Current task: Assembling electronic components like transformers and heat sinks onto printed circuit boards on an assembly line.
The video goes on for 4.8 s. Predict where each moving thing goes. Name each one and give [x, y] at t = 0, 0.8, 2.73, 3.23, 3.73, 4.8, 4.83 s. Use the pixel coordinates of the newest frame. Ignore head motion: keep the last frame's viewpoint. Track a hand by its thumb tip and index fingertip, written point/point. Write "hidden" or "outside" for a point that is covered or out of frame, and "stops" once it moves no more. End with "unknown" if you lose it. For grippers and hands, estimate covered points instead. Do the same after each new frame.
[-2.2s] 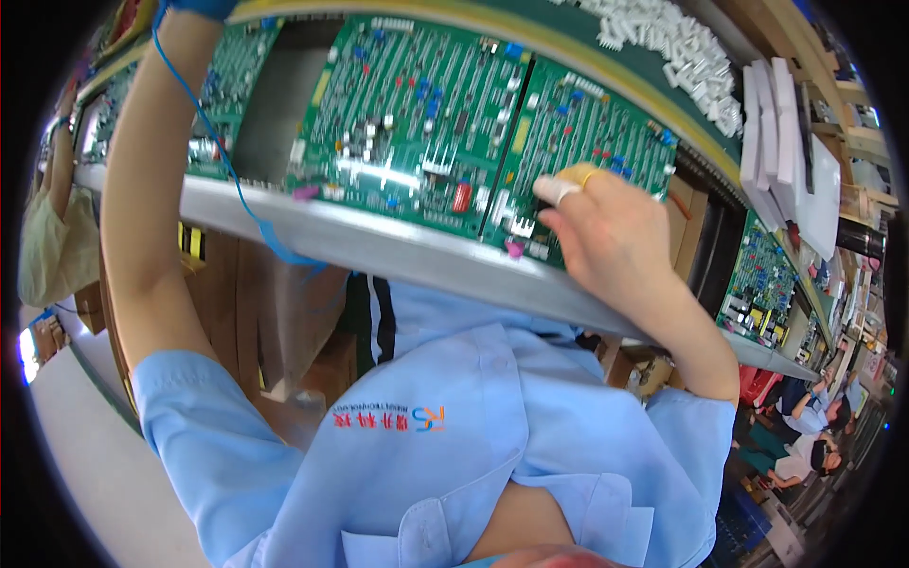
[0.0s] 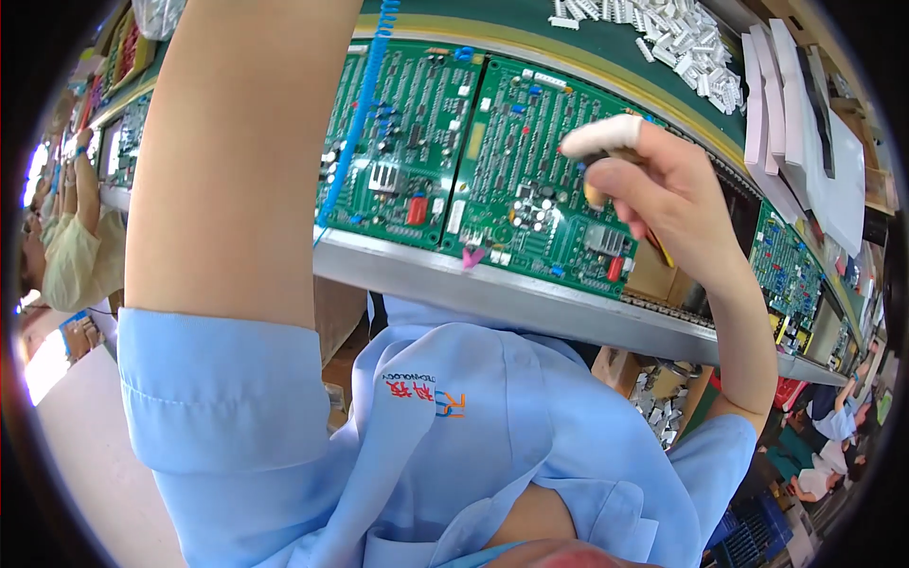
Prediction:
white plastic connector: hidden hidden hidden hidden [291, 250] [252, 202] [229, 233]
right hand: [587, 169]/[573, 160] [520, 220]/[512, 197] unknown

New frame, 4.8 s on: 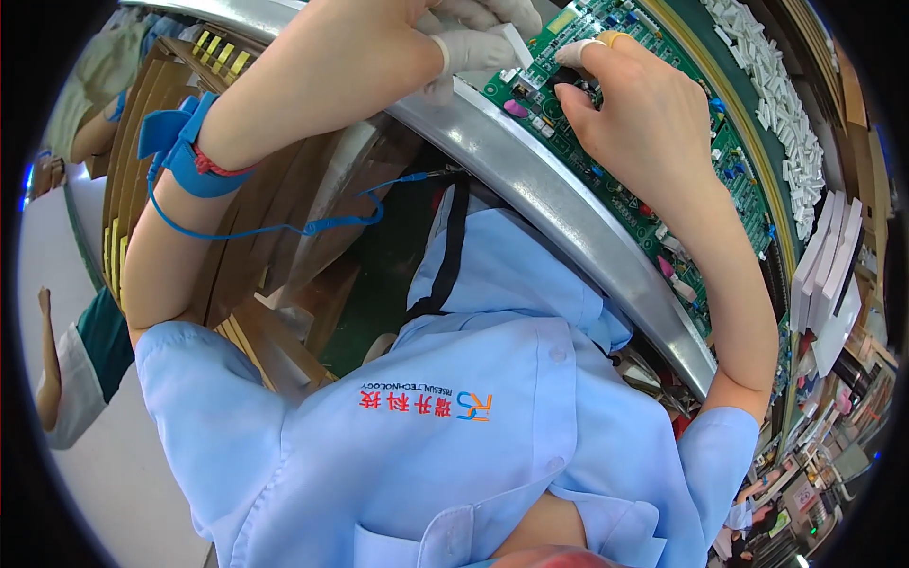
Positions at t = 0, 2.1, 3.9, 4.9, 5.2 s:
small finned heat sink: hidden hidden [740, 71] [717, 131] [709, 149]

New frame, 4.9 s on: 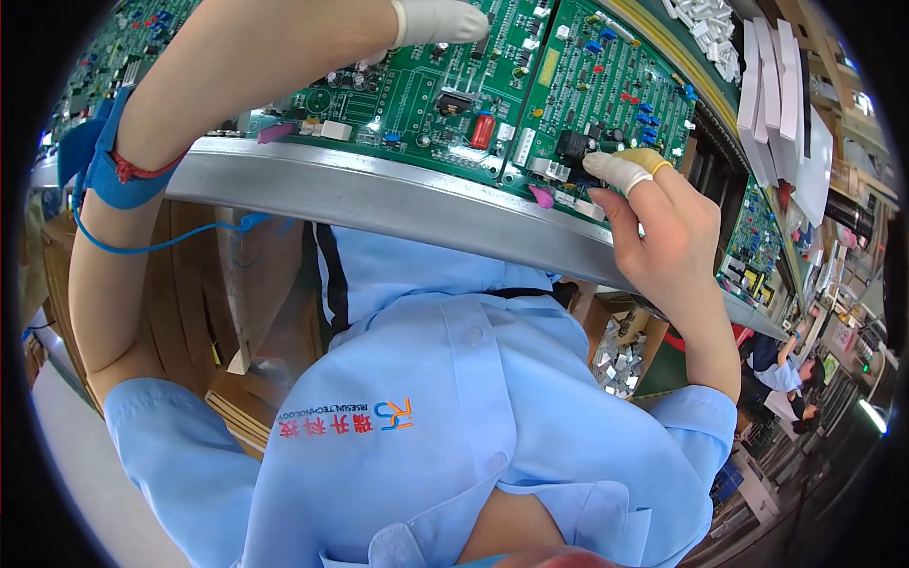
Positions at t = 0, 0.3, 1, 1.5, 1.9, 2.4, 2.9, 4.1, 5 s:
small finned heat sink: outside [491, 19] [560, 107] [549, 132] [554, 144] [546, 131] [565, 165] hidden hidden
black cylindrical capacitor: hidden hidden [694, 191] [716, 158] [722, 171] [724, 159] [695, 153] [348, 100] [364, 97]
left hand: [472, 27]/[439, 2] [490, 36]/[488, 18] [559, 117]/[555, 89] [536, 132]/[562, 113] [527, 145]/[561, 127] [520, 135]/[556, 116] unknown
right hand: [598, 195]/[595, 163] [617, 207]/[599, 170] [640, 183]/[639, 130] [686, 144]/[686, 101] [690, 162]/[691, 117] [694, 149]/[698, 103] [700, 166]/[692, 116] [389, 99]/[353, 78] [560, 85]/[544, 21]

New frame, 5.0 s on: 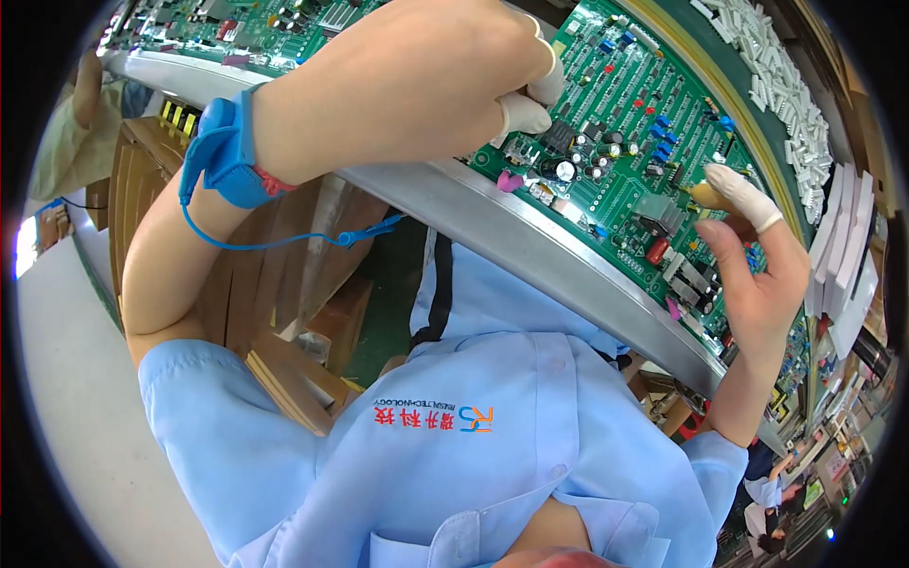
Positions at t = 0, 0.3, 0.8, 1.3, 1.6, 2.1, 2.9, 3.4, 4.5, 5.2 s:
yellow and black transformer: hidden hidden hidden hidden hidden hidden hidden hidden [555, 226] [714, 262]
silver heat sink: hidden hidden hidden hidden hidden hidden hidden [713, 434] [709, 312] hidden
left hand: [535, 122]/[527, 104] [517, 119]/[530, 102] [497, 125]/[511, 107] [498, 32]/[474, 16] [88, 238]/[78, 222] [133, 299]/[130, 281] [94, 260]/[95, 254] [52, 231]/[56, 218] [633, 213]/[631, 211] [741, 374]/[772, 282]
right hand: [704, 221]/[715, 170] [717, 226]/[727, 187] [725, 224]/[732, 188] [766, 235]/[775, 200] [797, 246]/[799, 215] [799, 367]/[811, 354] [650, 405]/[653, 409] [711, 436]/[720, 434] [711, 334]/[728, 315] [724, 430]/[736, 428]

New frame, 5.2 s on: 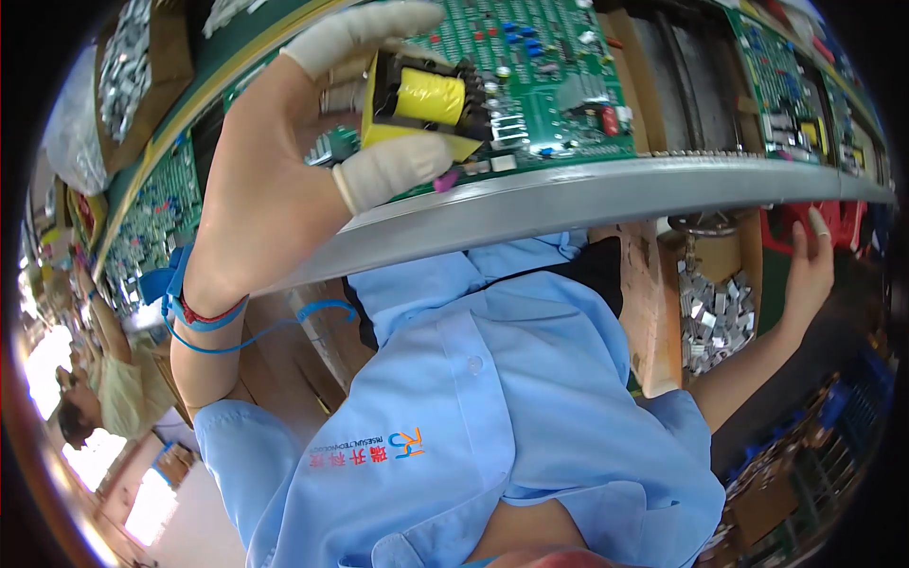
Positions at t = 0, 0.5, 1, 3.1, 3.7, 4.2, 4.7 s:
yellow and black transformer: [426, 102] [549, 102] [541, 102] [573, 105] stops
yellow and black transformer: hidden hidden hidden hidden hidden [247, 439] [197, 452]
silver heat sink: hidden hidden hidden hidden outside [295, 122] [303, 188]
left hand: [455, 170]/[436, 37] [521, 128]/[602, 45] [510, 122]/[578, 49] [176, 461]/[162, 457] [244, 452]/[235, 448] [240, 439]/[233, 433] [195, 458]/[187, 447]
right hand: [796, 227]/[810, 214] [697, 275]/[704, 274] [694, 270]/[703, 266] unknown

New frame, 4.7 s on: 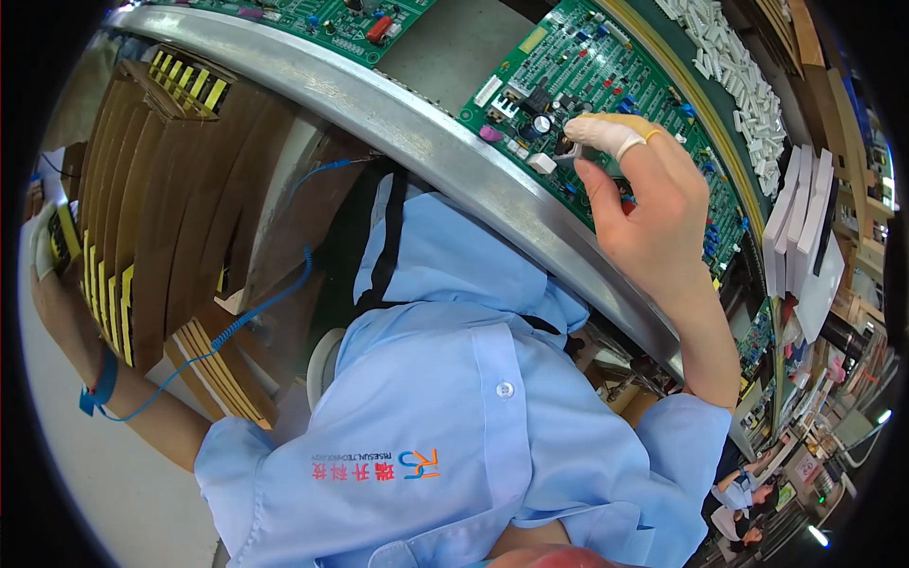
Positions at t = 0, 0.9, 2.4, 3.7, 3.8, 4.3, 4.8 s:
green circuit board: [582, 99] [582, 99] [582, 99] [683, 229] [698, 242] [709, 265] [743, 312]
green circuit board: [703, 213] [703, 213] [703, 213] [765, 350] [771, 358] [778, 364] [787, 387]
yellow and black transformer: [696, 286] [696, 286] [696, 286] [749, 369] [752, 373] [755, 375] [757, 398]
yellow and black transformer: [61, 237] [337, 84] [579, 163] [684, 278] [691, 291] [704, 310] [732, 355]
left hand: [54, 245]/[54, 221] [332, 131]/[363, 23] [568, 150]/[648, 119] [684, 196]/[669, 124] [694, 222]/[685, 147] [701, 258]/[709, 188] [658, 221]/[672, 170]
right hand: [589, 164]/[578, 135] [581, 180]/[571, 133] [751, 221]/[765, 199] [548, 283]/[555, 242] [569, 285]/[579, 247] [627, 308]/[647, 275] [683, 358]/[692, 320]

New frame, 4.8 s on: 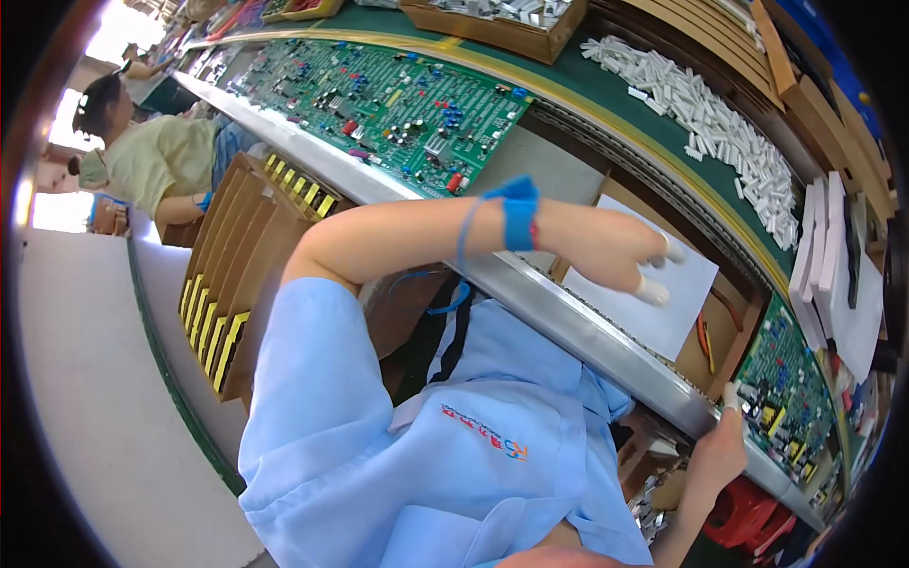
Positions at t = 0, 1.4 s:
green circuit board: [447, 128] [582, 199]
left hand: [657, 299]/[675, 254] [525, 159]/[540, 125]
right hand: [722, 430]/[729, 391] [757, 235]/[756, 212]

